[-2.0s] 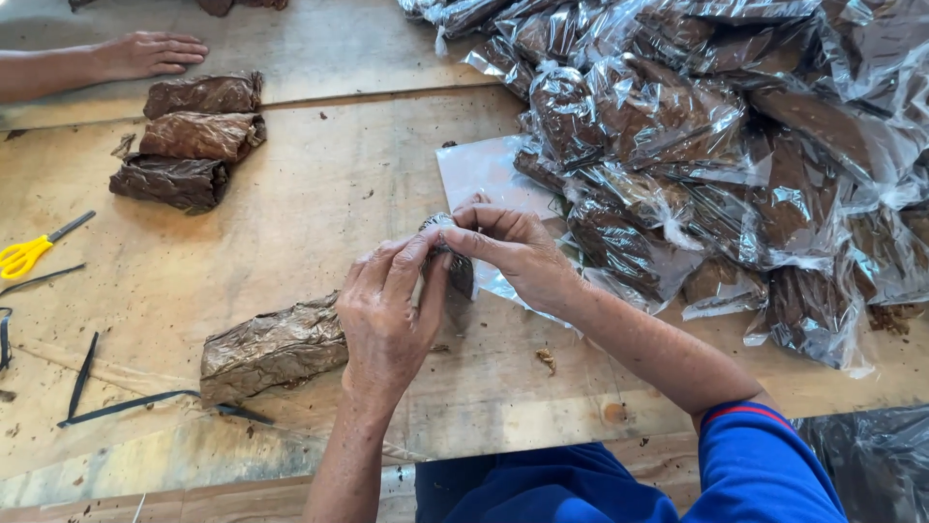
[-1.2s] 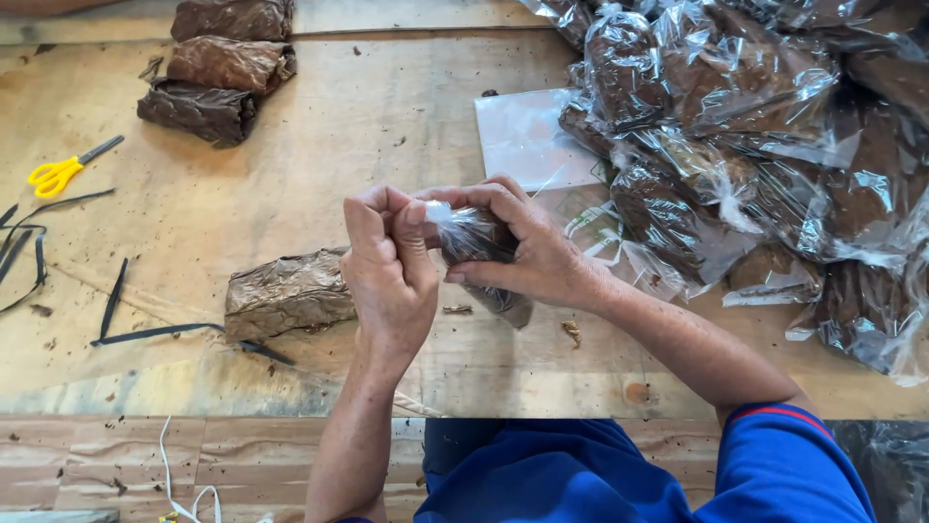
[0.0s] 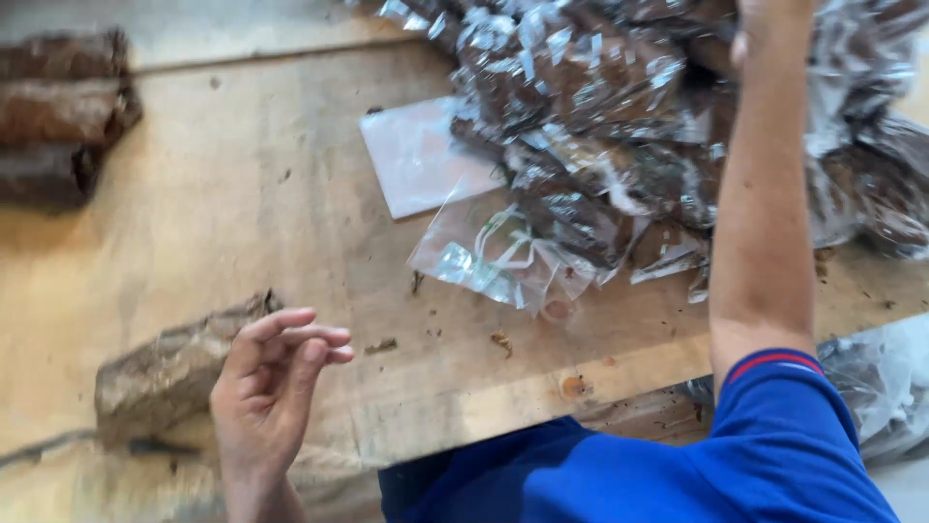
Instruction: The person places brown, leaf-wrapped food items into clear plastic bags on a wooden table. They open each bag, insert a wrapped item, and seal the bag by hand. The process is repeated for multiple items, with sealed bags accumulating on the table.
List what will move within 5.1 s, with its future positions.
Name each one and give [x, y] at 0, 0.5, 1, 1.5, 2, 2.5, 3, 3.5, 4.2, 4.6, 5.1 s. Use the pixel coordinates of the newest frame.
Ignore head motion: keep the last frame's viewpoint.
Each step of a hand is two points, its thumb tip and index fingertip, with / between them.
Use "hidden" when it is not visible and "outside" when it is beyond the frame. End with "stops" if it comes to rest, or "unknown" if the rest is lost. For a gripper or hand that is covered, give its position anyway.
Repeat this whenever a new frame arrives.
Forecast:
single clear plastic bag: hidden hidden hidden hidden [326, 277] [337, 330] [358, 333] [348, 347] [277, 430] [294, 416] [264, 462]
flat stack of clear plastic bags: [428, 155] [428, 155] [428, 155] [405, 194] [343, 251] [369, 270] [369, 270] [369, 270] [403, 225] [392, 232] [392, 232]
left hand: [317, 344]/[308, 320] [298, 503]/[290, 493] [338, 504]/[342, 493] [338, 492]/[340, 485] [315, 477]/[311, 468] [343, 412]/[332, 398] [407, 401]/[391, 387] [384, 400]/[348, 379] outside outside [287, 478]/[286, 487]

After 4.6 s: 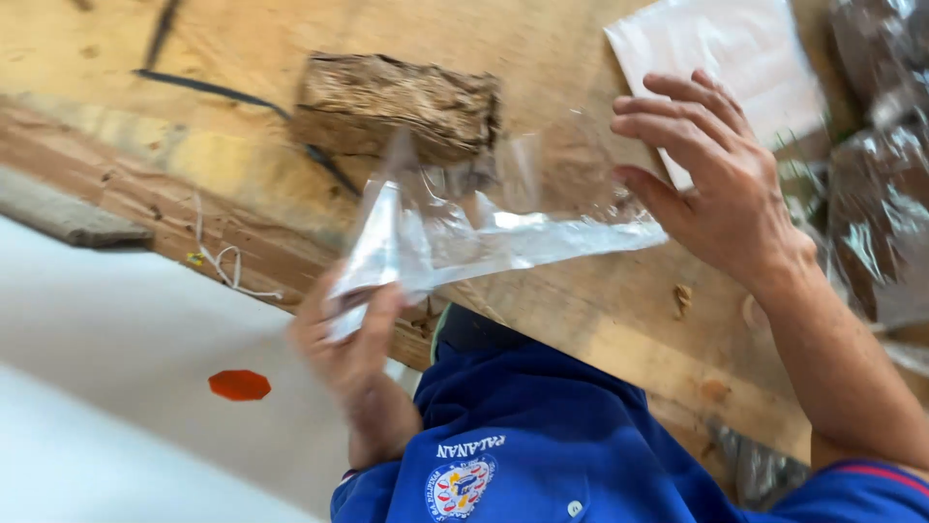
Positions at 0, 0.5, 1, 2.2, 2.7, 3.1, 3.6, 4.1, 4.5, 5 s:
single clear plastic bag: [486, 218] [476, 252] [505, 247] [611, 175] [563, 213] [568, 227] [556, 231] [540, 233] [584, 252] [588, 225]
left hand: [395, 284]/[381, 279] [459, 272]/[452, 279] [471, 249]/[464, 239] [609, 148]/[570, 70] [641, 285]/[655, 245] [628, 292]/[639, 264] [675, 300]/[677, 272] [657, 296]/[653, 288] [595, 263]/[589, 270] [651, 341]/[625, 256]
right hand: [612, 166]/[620, 126] [460, 238]/[458, 239] [455, 196]/[467, 196] [737, 157]/[734, 173] [731, 176]/[722, 198] [750, 204]/[764, 237] [671, 295]/[701, 291] [650, 313]/[664, 303] [755, 294]/[734, 298] [636, 299]/[660, 289]

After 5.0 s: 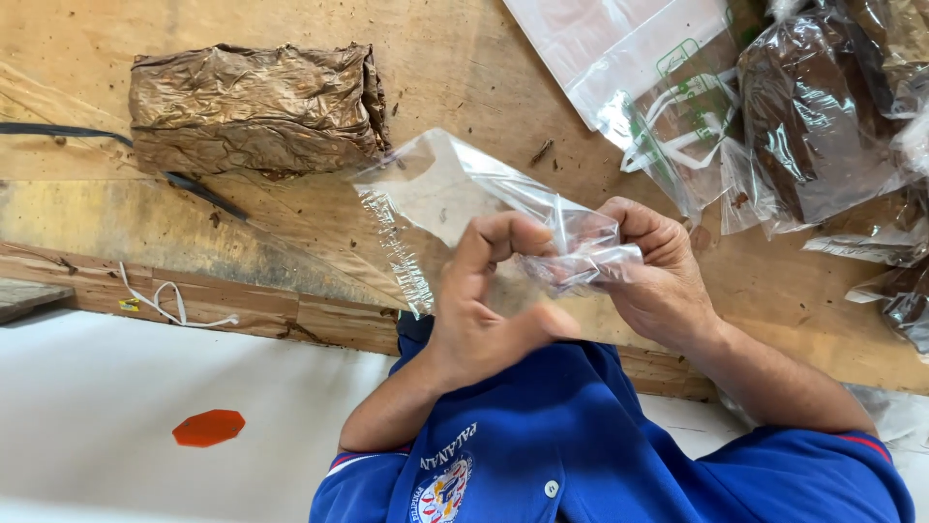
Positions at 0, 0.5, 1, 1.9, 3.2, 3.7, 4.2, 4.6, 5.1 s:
single clear plastic bag: [486, 211] [524, 194] [589, 171] [687, 140] [565, 80] [584, 43] [530, 62] [476, 79] [450, 22]
left hand: [577, 323]/[537, 232] [482, 241]/[498, 246] [592, 271]/[637, 249] [709, 380]/[699, 349] [525, 193]/[525, 168] [573, 188]/[607, 163] [494, 46]/[473, 13] outside [280, 98]/outside
right hand: [564, 270]/[588, 252] [621, 238]/[628, 176] [606, 268]/[611, 201] [751, 55]/outside [543, 38]/[517, 23] [525, 60]/outside [388, 120]/outside [589, 224]/[591, 242] [522, 145]/[544, 54]

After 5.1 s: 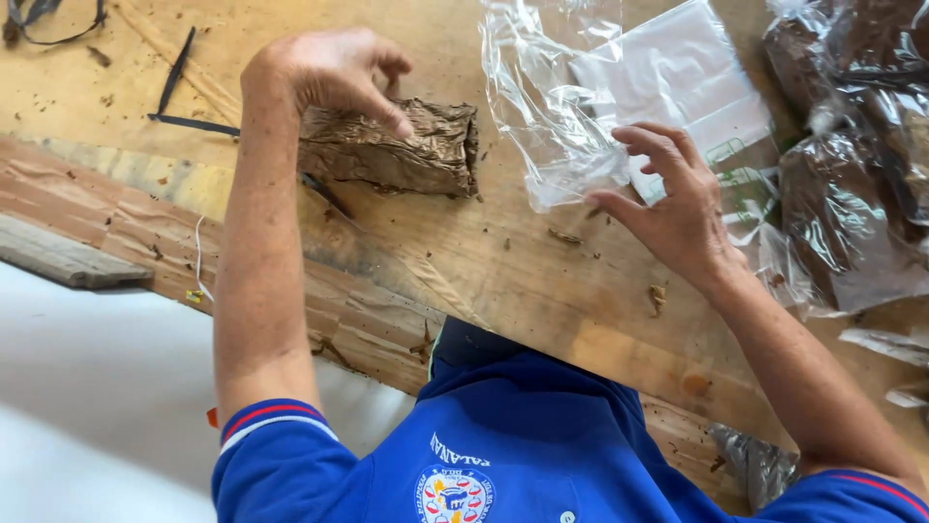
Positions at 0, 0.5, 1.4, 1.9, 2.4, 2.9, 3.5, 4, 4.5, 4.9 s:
golden-brown leaf-wrapped bundle: [388, 147] [381, 147] [495, 246] [504, 251] [504, 240] [517, 237] [538, 239] [556, 206] [526, 188] [519, 159]
single clear plastic bag: [549, 102] [546, 106] [550, 98] [592, 96] [568, 111] [558, 141] [559, 155] [563, 142] [516, 130] [520, 151]
left hand: [409, 137]/[410, 65] [397, 154]/[377, 139] [502, 244]/[507, 185] [522, 239]/[525, 183] [519, 218]/[520, 185] [519, 216]/[510, 194] [503, 203]/[478, 178] [492, 215]/[495, 212] [508, 263]/[523, 262] [477, 220]/[487, 219]
right hand: [589, 200]/[618, 133] [615, 168]/[621, 141] [570, 150]/[580, 148] [547, 147]/[544, 145] [546, 230]/[549, 193] [555, 293]/[556, 269] [547, 274]/[550, 234] [564, 240]/[567, 212] [539, 222]/[547, 215] [544, 272]/[558, 264]

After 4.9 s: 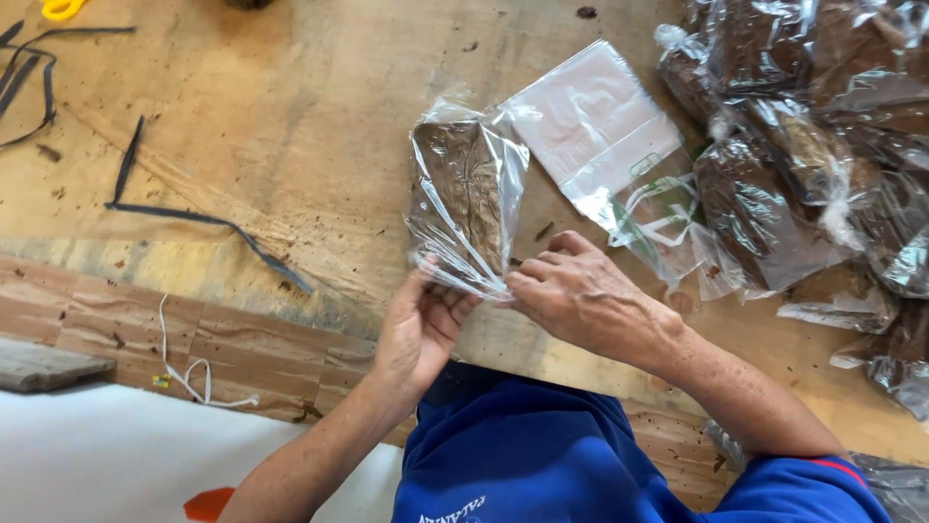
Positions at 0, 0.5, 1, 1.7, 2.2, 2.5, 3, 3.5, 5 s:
golden-brown leaf-wrapped bundle: [464, 203] [529, 194] [553, 215] [619, 212] [637, 269] [695, 335] [716, 417] hidden hidden
single clear plastic bag: [464, 196] [517, 207] [537, 235] [616, 174] [642, 270] [676, 375] [742, 443] [689, 405] [564, 386]
left hand: [435, 263]/[444, 261] [468, 246]/[471, 231] [510, 267]/[505, 222] [601, 259]/[531, 95] [626, 287]/[600, 195] [649, 347]/[675, 309] [698, 429]/[709, 384] [708, 414]/[739, 400] [602, 377]/[616, 368]
right hand: [503, 302]/[515, 293] [477, 356]/[489, 323] [522, 239]/[494, 218] [631, 212]/[633, 135] [697, 247]/[711, 241] [680, 347]/[673, 235] [702, 450]/[598, 359] [585, 430]/[555, 402] [537, 396]/[536, 381]

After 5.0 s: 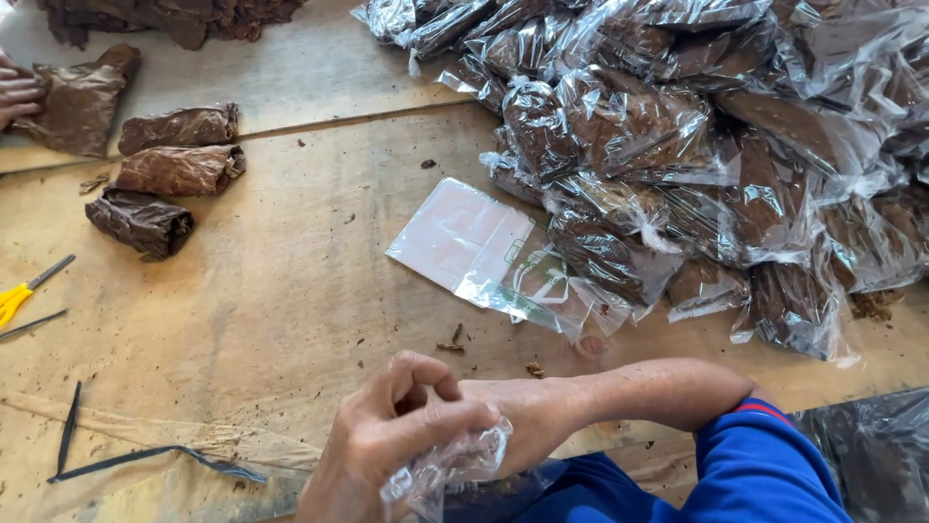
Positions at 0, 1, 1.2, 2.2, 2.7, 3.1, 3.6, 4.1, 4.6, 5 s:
golden-brown leaf-wrapped bundle: hidden [541, 456] [545, 462] [550, 456] [565, 471] [558, 472] [483, 343] [475, 475] [468, 344] [467, 352]
single clear plastic bag: [453, 465] [515, 445] [535, 454] [543, 449] [543, 466] [507, 472] [461, 343] [475, 460] [468, 336] [466, 343]
left hand: [475, 443]/[483, 430] [522, 477]/[537, 439] [509, 508]/[522, 421] [478, 445]/[505, 379] [426, 421]/[416, 449] [438, 506]/[412, 513] [410, 386]/[424, 427] [469, 388]/[495, 367] [418, 283]/[431, 261] [430, 274]/[438, 251]
right hand: [433, 483]/[441, 471] [484, 456]/[499, 462] [482, 467]/[494, 472] [471, 482]/[462, 497] [483, 503]/[486, 489] [496, 507]/[486, 470] [471, 318]/[442, 318] [515, 418]/[496, 427] [452, 291]/[441, 286] [461, 266]/[453, 250]

